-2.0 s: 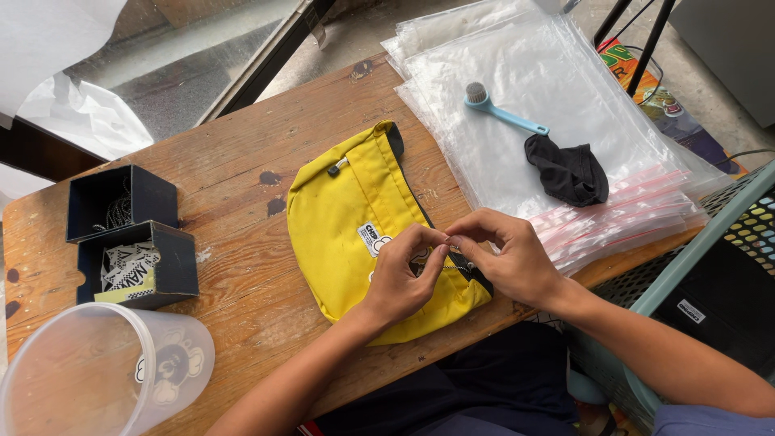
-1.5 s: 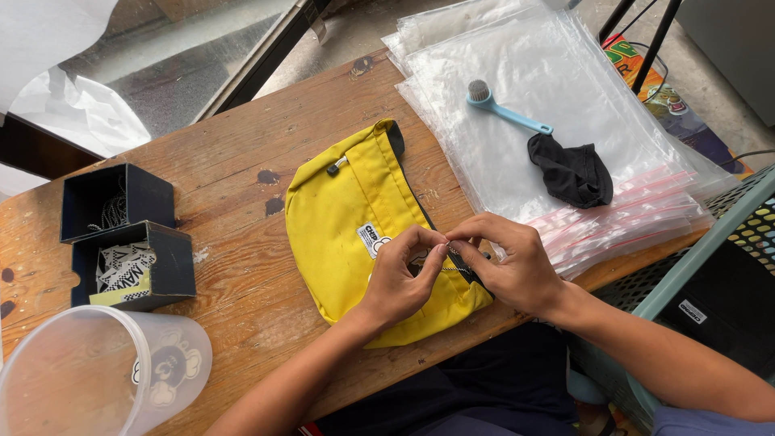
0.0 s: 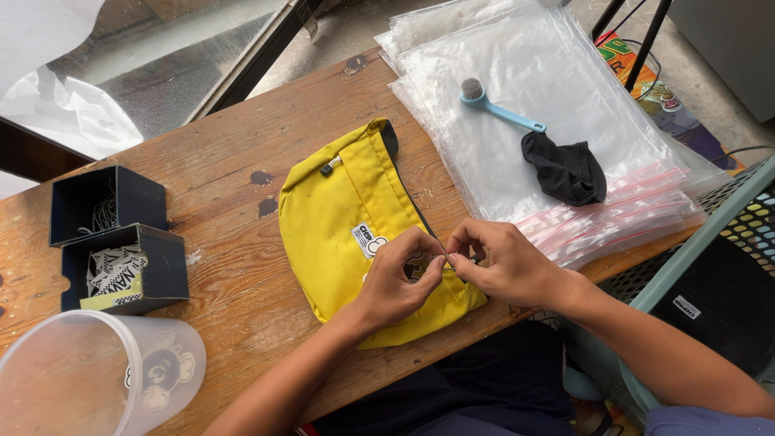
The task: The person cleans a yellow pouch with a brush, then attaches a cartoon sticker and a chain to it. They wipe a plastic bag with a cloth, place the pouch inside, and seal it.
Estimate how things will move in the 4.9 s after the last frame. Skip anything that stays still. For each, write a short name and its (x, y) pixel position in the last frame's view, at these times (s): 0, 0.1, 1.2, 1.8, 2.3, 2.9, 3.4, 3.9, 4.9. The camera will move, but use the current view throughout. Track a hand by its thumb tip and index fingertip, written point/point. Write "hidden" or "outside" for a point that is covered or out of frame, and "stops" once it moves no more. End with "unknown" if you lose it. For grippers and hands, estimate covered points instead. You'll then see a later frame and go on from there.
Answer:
left hand: (444, 260)/(445, 256) (444, 259)/(446, 255) (425, 248)/(428, 254) (441, 252)/(443, 252) (442, 256)/(443, 254) (438, 254)/(438, 256) (438, 253)/(439, 258) (443, 259)/(438, 262) (436, 251)/(438, 258)
right hand: (449, 260)/(452, 257) (448, 260)/(453, 257) (453, 248)/(453, 250) (450, 247)/(449, 256) (448, 241)/(445, 257) (447, 249)/(445, 255) stops

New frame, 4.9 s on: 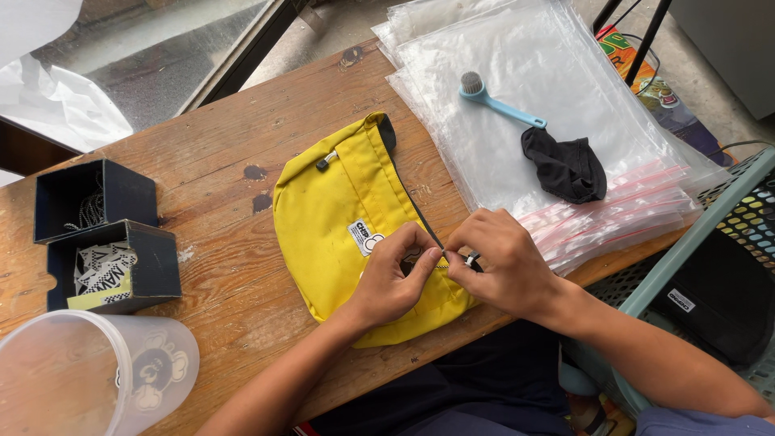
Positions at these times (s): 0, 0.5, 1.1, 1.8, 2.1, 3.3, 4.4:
yellow zip pouch: (354, 228) (354, 228) (354, 228) (368, 255) (480, 266) (676, 370) (676, 370)
cartoon skull tag with chain: (381, 252) (382, 253) (389, 264) (346, 288) (410, 278) (624, 350) (624, 350)
black cloth: (566, 166) (566, 166) (566, 166) (566, 166) (566, 166) (566, 166) (551, 111)
left hand: (436, 248)/(438, 255) (430, 249)/(435, 252) (417, 269)/(410, 231) (334, 355)/(327, 332) (341, 327)/(340, 328) (690, 327)/(706, 326) (501, 207)/(499, 211)
right hand: (450, 248)/(449, 255) (453, 254)/(449, 253) (419, 215)/(425, 203) (420, 169)/(435, 169) (607, 220)/(625, 230) outside (552, 135)/(563, 118)

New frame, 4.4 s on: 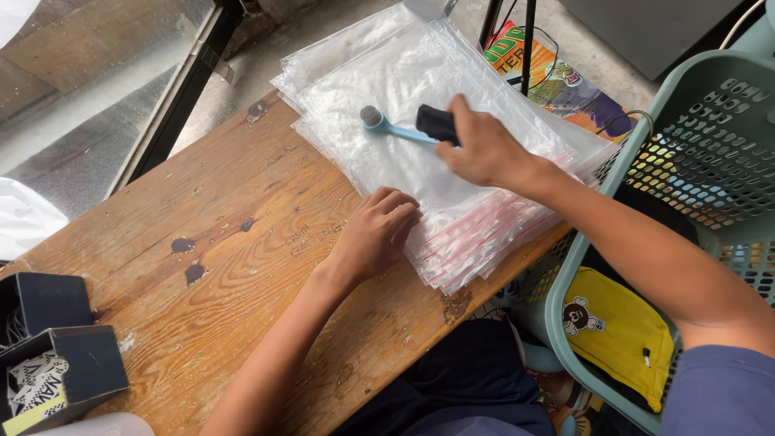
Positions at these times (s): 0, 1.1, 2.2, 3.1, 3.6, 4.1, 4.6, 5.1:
black cloth: (440, 124) (254, 278) (241, 350) (239, 370) (256, 168) (257, 201) (248, 388) (303, 295)
clear plastic zip bag: (442, 157) (263, 279) (263, 277) (264, 281) (272, 290) stops
left hand: (413, 221)/(412, 225) (242, 361)/(247, 350) (299, 392)/(196, 323) (290, 390)/(206, 324) (280, 386)/(216, 327) (286, 393)/(217, 333) (284, 393)/(222, 333) (284, 396)/(253, 338)
right hand: (444, 145)/(452, 127) (274, 283)/(266, 256) (268, 357)/(266, 358) (256, 361)/(244, 359) (267, 174)/(254, 167) (285, 208)/(277, 205) (270, 381)/(267, 368) (326, 318)/(322, 307)

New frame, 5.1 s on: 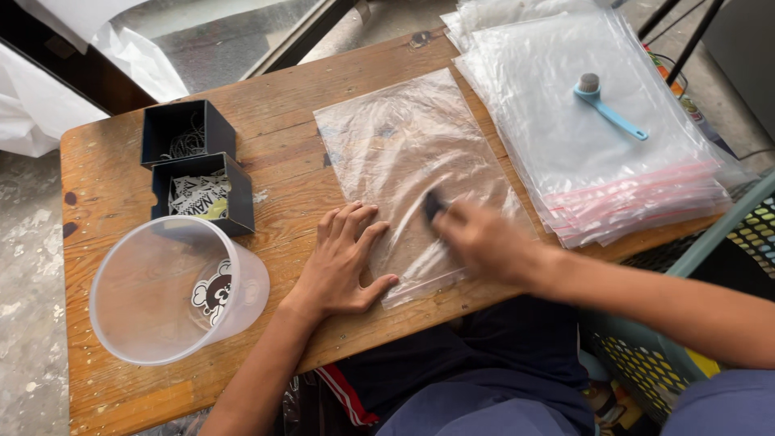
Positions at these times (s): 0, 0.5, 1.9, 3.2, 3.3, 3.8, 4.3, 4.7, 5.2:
black cloth: (435, 206) (432, 208) (569, 131) (340, 214) (340, 236) (362, 265) (291, 117) (348, 286) (401, 70)
clear plastic zip bag: (418, 184) (416, 185) (454, 184) (402, 183) (401, 186) (398, 187) (392, 188) (393, 186) (405, 190)
left hand: (398, 283)/(387, 224) (368, 245)/(376, 209) (357, 178)/(363, 189) (315, 187)/(314, 170) (318, 196)/(314, 174) (353, 273)/(322, 211) (373, 290)/(323, 228) (379, 293)/(326, 234) (384, 297)/(338, 237)
right hand: (446, 235)/(442, 226) (452, 232)/(439, 218) (577, 117)/(557, 103) (359, 219)/(343, 208) (360, 249)/(345, 242) (383, 262)/(368, 256) (304, 115)/(312, 115) (359, 282)/(359, 274) (403, 82)/(414, 87)

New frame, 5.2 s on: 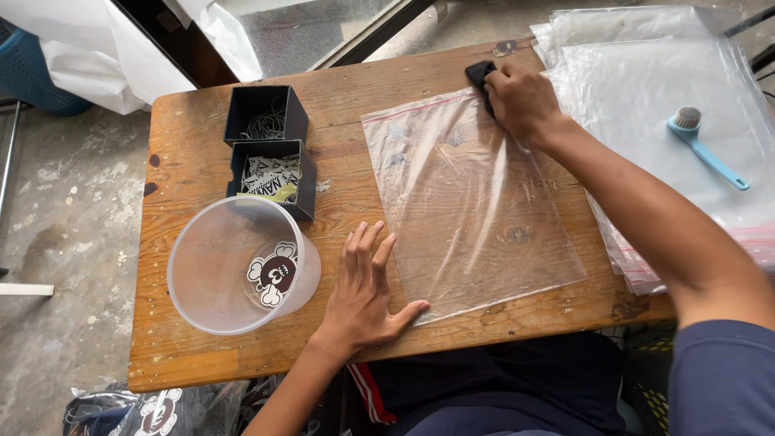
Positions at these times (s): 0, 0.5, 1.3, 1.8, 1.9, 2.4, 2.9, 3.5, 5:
black cloth: (482, 78) (447, 221) (573, 224) (408, 261) (402, 253) (548, 244) (697, 209) stops
clear plastic zip bag: (470, 202) (460, 199) (457, 196) (463, 195) (465, 197) (452, 201) (464, 198) (466, 163) (459, 196)
left hand: (429, 305)/(395, 239) (432, 315)/(403, 242) (429, 315)/(423, 261) (390, 287)/(404, 236) (391, 286)/(400, 232) (402, 289)/(423, 267) (437, 246)/(432, 252) (456, 264)/(452, 247) (425, 300)/(420, 274)
right hand: (481, 90)/(491, 96) (471, 228)/(468, 219) (561, 259)/(558, 240) (426, 276)/(421, 268) (418, 262)/(409, 251) (575, 251)/(556, 236) (628, 248)/(614, 183) (535, 188)/(539, 189) (557, 264)/(558, 240)

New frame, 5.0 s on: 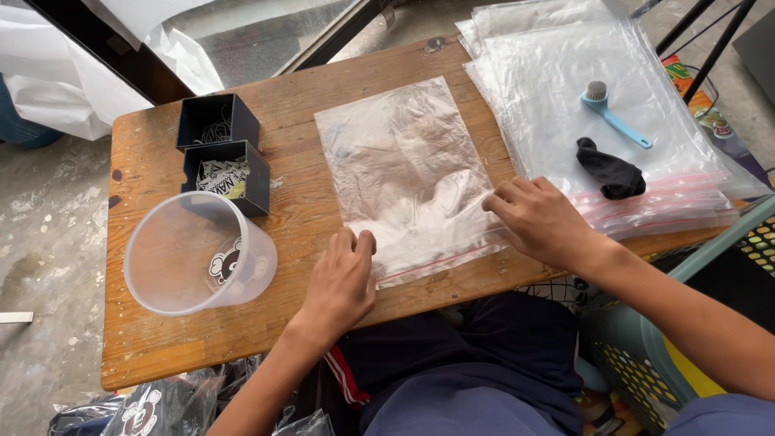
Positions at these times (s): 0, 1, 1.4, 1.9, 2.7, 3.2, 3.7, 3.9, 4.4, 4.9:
yellow zip pouch: (690, 369) (674, 382) (651, 376) (740, 382) (619, 272) (444, 228) (449, 232) (489, 246) (550, 285) (529, 304)
cartoon skull tag with chain: hidden (640, 355) (615, 349) (688, 346) (564, 222) (432, 211) (444, 213) (455, 224) (482, 253) (509, 281)
clear plastic zip bag: (409, 182) (391, 165) (391, 165) (391, 165) (391, 165) (391, 165) (391, 165) (391, 165) (402, 180) (408, 173)
left hand: (375, 275)/(367, 251) (654, 338)/(646, 326) (593, 331)/(580, 315) (677, 322)/(658, 308) (572, 223)/(550, 197) (427, 210)/(411, 195) (446, 201)/(435, 199) (435, 228)/(425, 207) (417, 266)/(406, 267) (423, 230)/(420, 240)
right hand: (492, 231)/(490, 208) (722, 394)/(743, 406) (690, 391)/(714, 401) outside/(774, 373) (692, 300)/(668, 240) (488, 252)/(481, 195) (472, 269)/(477, 200) (501, 256)/(495, 204) (576, 297)/(543, 238) (569, 333)/(542, 263)

